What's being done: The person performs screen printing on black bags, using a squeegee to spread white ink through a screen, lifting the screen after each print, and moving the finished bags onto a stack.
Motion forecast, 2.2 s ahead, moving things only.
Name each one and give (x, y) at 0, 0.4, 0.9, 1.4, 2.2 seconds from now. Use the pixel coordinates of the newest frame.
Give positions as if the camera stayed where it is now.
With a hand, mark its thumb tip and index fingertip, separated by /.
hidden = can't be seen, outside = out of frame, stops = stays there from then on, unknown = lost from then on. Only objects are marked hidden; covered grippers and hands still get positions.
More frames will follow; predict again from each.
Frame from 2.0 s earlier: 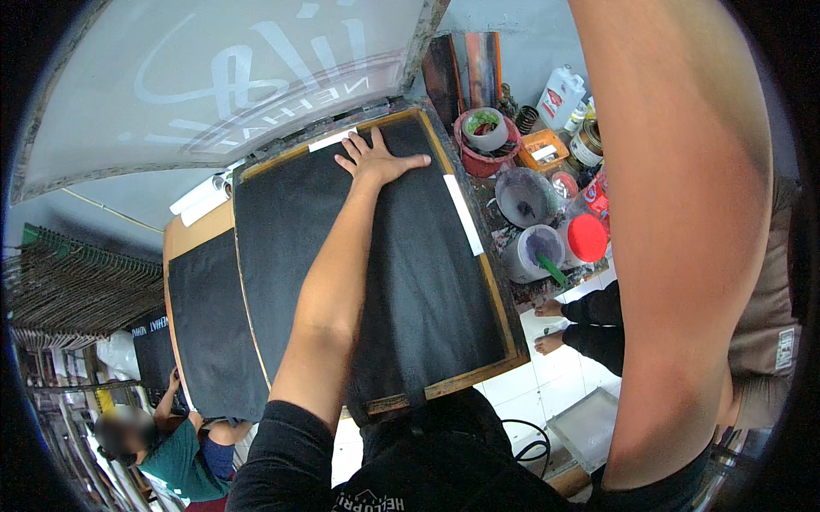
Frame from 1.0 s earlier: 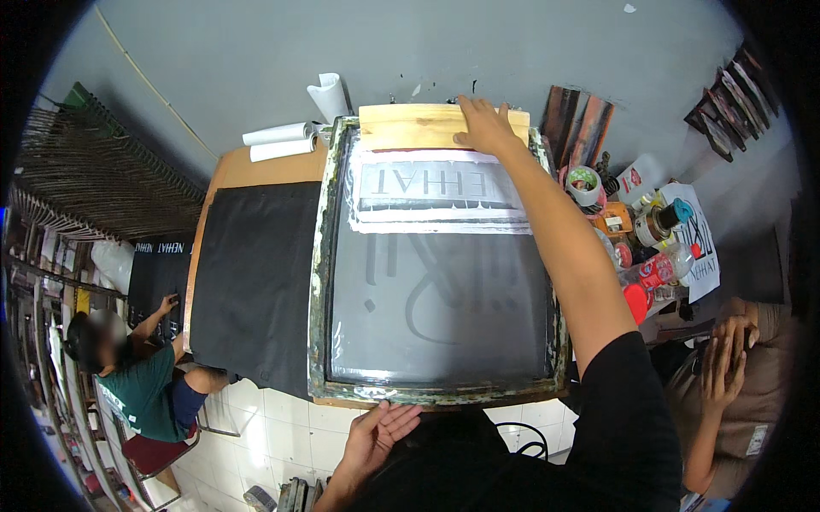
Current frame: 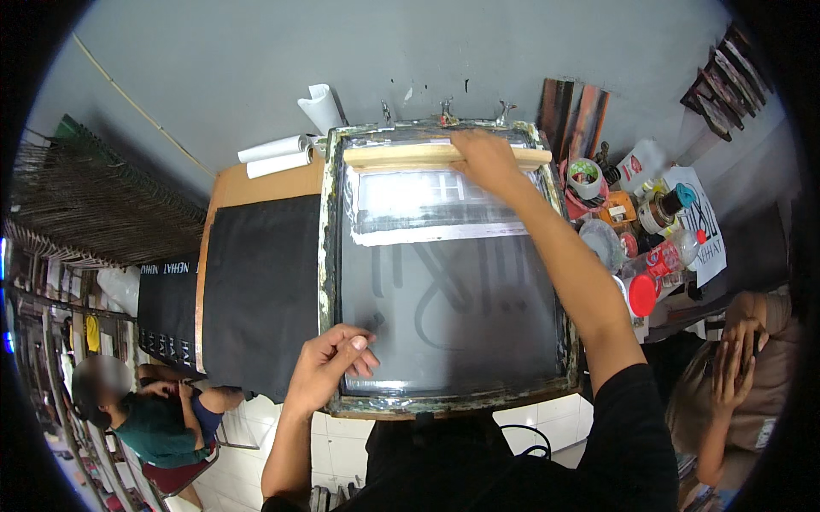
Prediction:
wooden squeegee: (447, 157) (436, 141) (452, 167) (455, 231) (439, 133)
left hand: (361, 336)/(371, 342) (368, 155)/(356, 137) (384, 179)/(372, 169) (379, 255)/(369, 229) (365, 412)/(302, 360)
right hand: (455, 163)/(460, 147) (461, 153)/(477, 135) (462, 181)/(489, 165) (488, 234)/(491, 220) (461, 148)/(470, 123)

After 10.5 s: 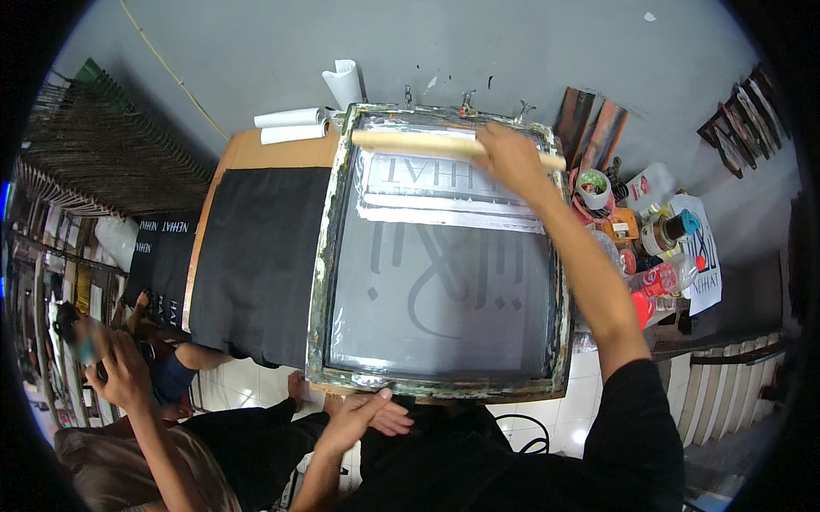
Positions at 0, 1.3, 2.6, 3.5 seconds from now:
screen printing frame: (443, 253) (447, 253) (447, 256) (459, 169)
wooden squeegee: (457, 148) (464, 141) (460, 125) (530, 123)
left hand: (384, 389)/(401, 410) (399, 143)/(388, 132) (350, 389)/(298, 330) (164, 222)/(133, 175)
right hand: (481, 164)/(483, 144) (477, 160)/(506, 148) (483, 145)/(496, 122) (730, 189)/(709, 155)

